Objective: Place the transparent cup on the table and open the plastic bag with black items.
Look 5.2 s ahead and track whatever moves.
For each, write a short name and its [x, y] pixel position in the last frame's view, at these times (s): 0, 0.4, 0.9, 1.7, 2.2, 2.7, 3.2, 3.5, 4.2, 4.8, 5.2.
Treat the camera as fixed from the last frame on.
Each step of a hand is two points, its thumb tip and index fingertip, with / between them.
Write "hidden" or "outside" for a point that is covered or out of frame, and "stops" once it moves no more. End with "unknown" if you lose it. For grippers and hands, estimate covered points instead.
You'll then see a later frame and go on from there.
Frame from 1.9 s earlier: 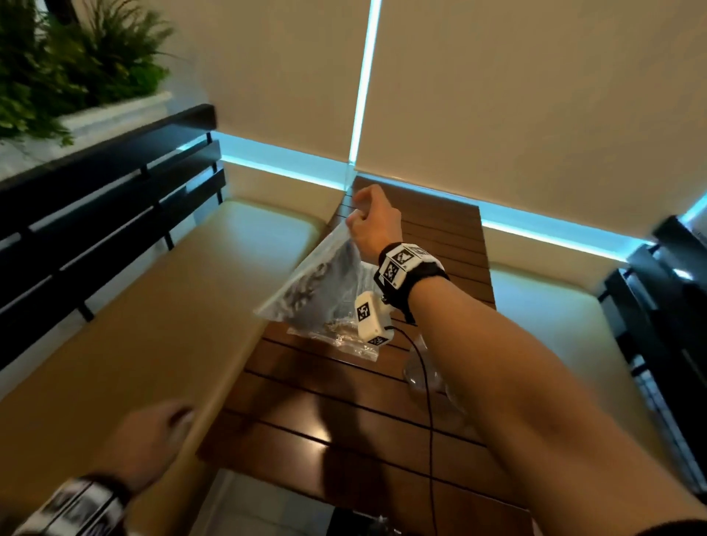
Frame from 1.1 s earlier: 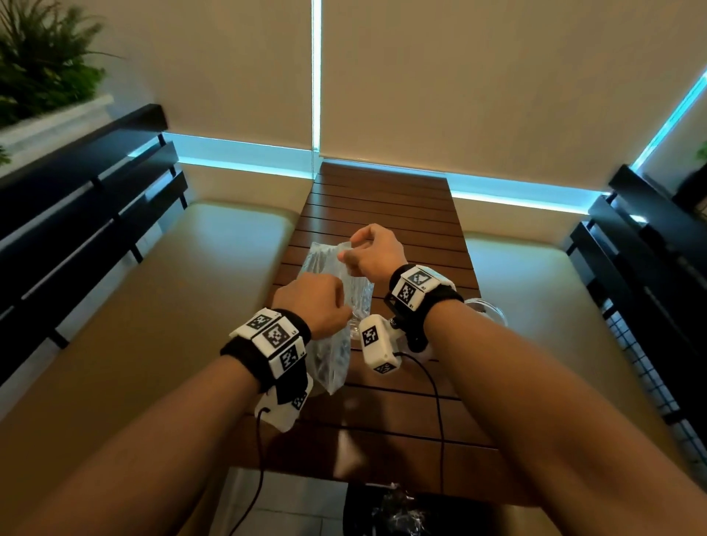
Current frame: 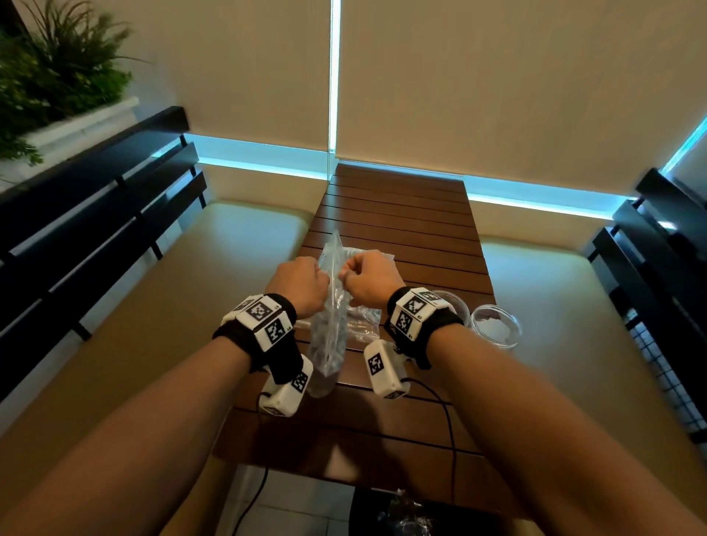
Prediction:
clear plastic bag of black straws: [329, 318] [333, 320] [328, 317] [318, 329] [333, 308] [343, 309] [337, 316] [332, 308] [329, 293] [336, 276] [332, 264]
bunch of wrapped black straws: hidden hidden hidden hidden hidden hidden hidden hidden [342, 271] [370, 253] [392, 198]
left hand: [320, 270]/[316, 286] [305, 272]/[293, 288] [286, 272]/[287, 276] [312, 282]/[324, 278] [332, 262]/[348, 253] [343, 268]/[358, 258] [335, 266]/[355, 257] [328, 263]/[345, 257] [320, 239]/[324, 238] [309, 224]/[313, 230] [302, 206]/[302, 213]
right hand: [342, 270]/[341, 281] [366, 277]/[365, 290] [379, 260]/[382, 259] [321, 329]/[319, 329] [334, 310]/[335, 304] [353, 312]/[355, 309] [332, 314]/[337, 317] [343, 315]/[343, 309] [357, 272]/[361, 269] [391, 243]/[386, 247] [425, 193]/[405, 191]

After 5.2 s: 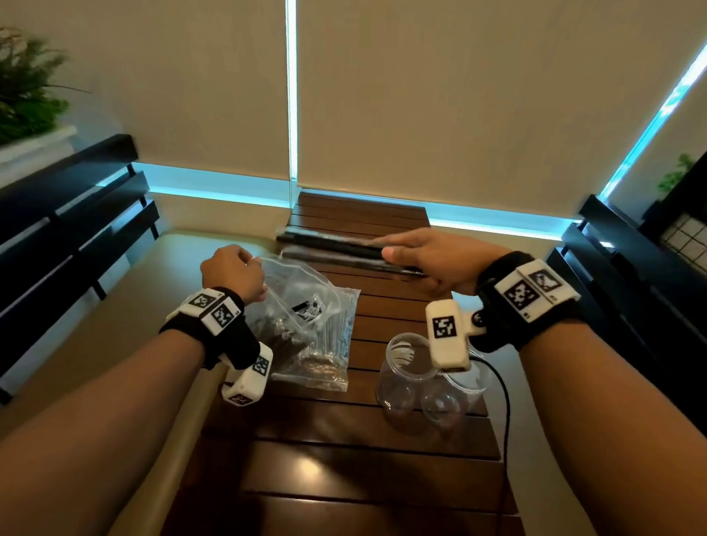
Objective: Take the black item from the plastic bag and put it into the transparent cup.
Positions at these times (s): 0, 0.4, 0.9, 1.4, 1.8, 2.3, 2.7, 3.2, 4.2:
clear plastic bag of black straws: [289, 324] [279, 356] [322, 404] [322, 404] [322, 404] [322, 404] [322, 404] [322, 404] [282, 358]
bunch of wrapped black straws: [351, 253] [345, 250] [326, 237] [382, 261] [397, 268] [444, 313] [407, 369] [401, 370] [408, 369]
left hand: [255, 257]/[256, 264] [332, 356]/[322, 353] [354, 217]/[352, 234] [391, 266]/[383, 270] [393, 295]/[380, 295] [385, 366]/[402, 339] [385, 373]/[385, 365] [392, 371]/[394, 361] [326, 356]/[332, 347]
right hand: [385, 249]/[365, 245] [362, 271]/[359, 252] [342, 277]/[339, 271] [386, 211]/[381, 230] [403, 231]/[419, 237] [459, 273]/[470, 279] [408, 337]/[416, 346] [405, 345]/[413, 345] [341, 375]/[340, 378]

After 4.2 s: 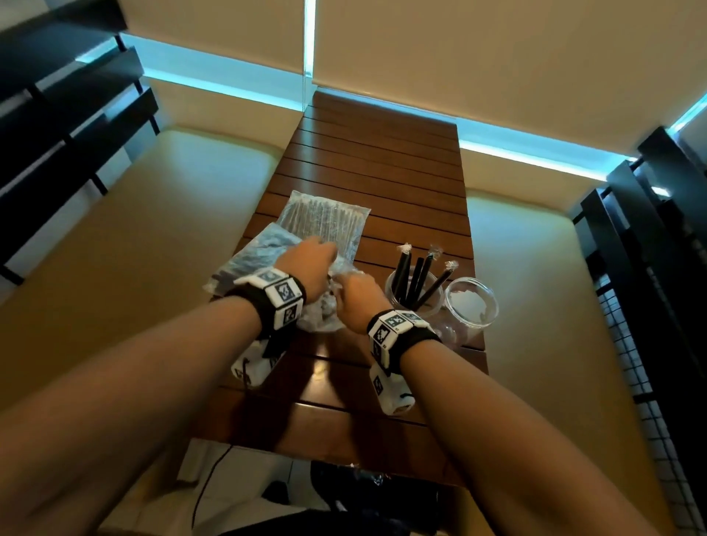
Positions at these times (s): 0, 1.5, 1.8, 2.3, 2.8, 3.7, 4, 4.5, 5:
clear plastic bag of black straws: [271, 265] [288, 291] [310, 283] [348, 305] [328, 291] stops
bunch of wrapped black straws: hidden hidden [346, 245] [406, 214] [370, 207] [412, 226] [436, 213] [442, 277] [411, 293]
left hand: [322, 271]/[330, 263] [307, 238]/[312, 240] [312, 226]/[315, 229] [340, 251]/[343, 242] [397, 217]/[389, 221] [417, 248]/[411, 245] [432, 248]/[424, 249] [398, 310]/[396, 300] [390, 305]/[391, 301]
right hand: [337, 293]/[336, 295] [315, 282]/[314, 278] [355, 253]/[375, 262] [419, 235]/[431, 252] [397, 240]/[397, 241] [417, 187]/[419, 213] [423, 188]/[438, 191] [447, 242]/[457, 252] [409, 245]/[415, 232]

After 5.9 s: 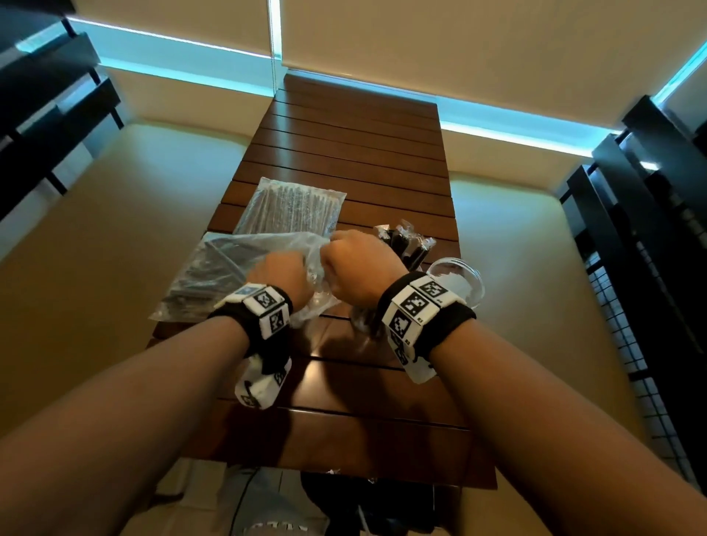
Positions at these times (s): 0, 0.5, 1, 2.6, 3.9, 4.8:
clear plastic bag of black straws: [243, 271] [258, 303] [191, 275] [262, 328] [236, 326] [241, 284]
bunch of wrapped black straws: hidden hidden hidden hidden [341, 199] [325, 130]
left hand: [307, 273]/[302, 278] [289, 263]/[288, 264] [280, 268]/[285, 262] [297, 254]/[304, 254] [311, 263]/[294, 227] [376, 131]/[358, 137]
right hand: [334, 264]/[341, 273] [282, 297]/[290, 293] [281, 296]/[276, 300] [303, 287]/[301, 280] [351, 197]/[376, 218] [336, 229]/[339, 194]

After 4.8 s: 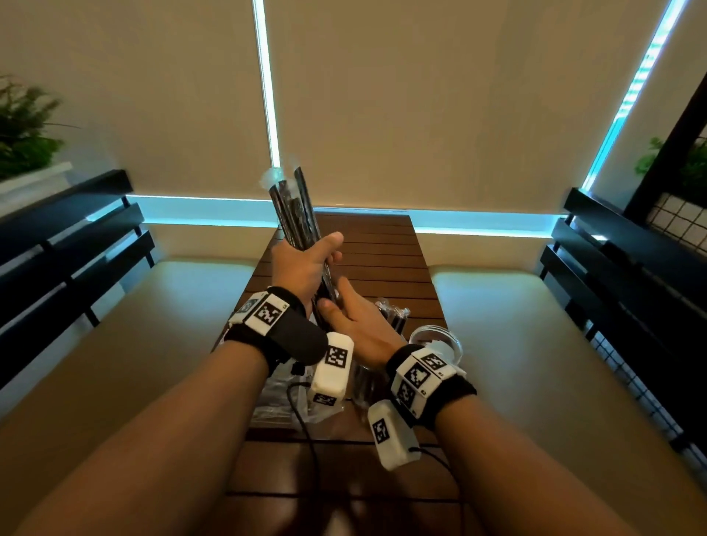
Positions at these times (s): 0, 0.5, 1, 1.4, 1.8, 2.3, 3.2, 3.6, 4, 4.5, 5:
clear plastic bag of black straws: [282, 398] [282, 398] [282, 398] [282, 398] [282, 398] [282, 398] [282, 398] [282, 398] [286, 368] [276, 376] [273, 381]
bunch of wrapped black straws: [306, 238] [363, 233] [363, 240] [382, 242] [410, 279] [384, 322] hidden hidden hidden hidden hidden
left hand: [339, 234]/[329, 239] [388, 259]/[360, 268] [386, 262]/[369, 264] [390, 279]/[385, 281] [373, 356]/[370, 341] [365, 357]/[363, 357] [371, 353]/[373, 346] [351, 368]/[325, 332] [307, 345]/[305, 333] [300, 343]/[306, 336] [300, 345]/[307, 340]
right hand: [318, 300]/[320, 278] [342, 319]/[339, 307] [362, 164]/[354, 178] [358, 213]/[366, 225] [404, 212]/[412, 228] [393, 279]/[386, 287] [360, 303]/[360, 309] [350, 292]/[348, 291] [324, 363]/[324, 366] [306, 373]/[289, 375] [305, 367]/[293, 372]

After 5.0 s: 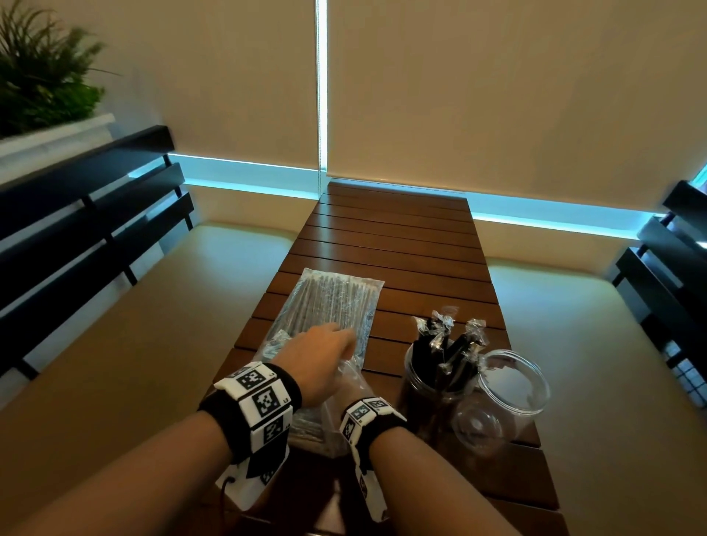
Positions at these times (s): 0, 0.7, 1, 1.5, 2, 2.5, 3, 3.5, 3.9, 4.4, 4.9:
clear plastic bag of black straws: [309, 418] [316, 417] [317, 415] [316, 411] [340, 400] [324, 441] stops
bunch of wrapped black straws: hidden hidden hidden hidden [402, 344] [401, 248] [408, 246] [480, 277] [489, 315] [459, 335] [428, 374]
left hand: [342, 358]/[352, 355] [341, 360]/[352, 354] [338, 357]/[351, 351] [340, 348]/[349, 343] [340, 339]/[341, 342] [452, 290]/[445, 279] [418, 277]/[396, 289] [482, 317]/[476, 312] [432, 389]/[429, 355] [413, 377]/[419, 377] [414, 372]/[417, 367]
right hand: [345, 383]/[329, 385] [336, 400]/[340, 389] [340, 392]/[339, 382] [346, 377]/[346, 381] [431, 325]/[439, 325] [413, 305]/[414, 291] [537, 203]/[515, 201] [451, 261]/[455, 270] [498, 280]/[503, 301] [434, 308]/[489, 272] [425, 320]/[420, 313]

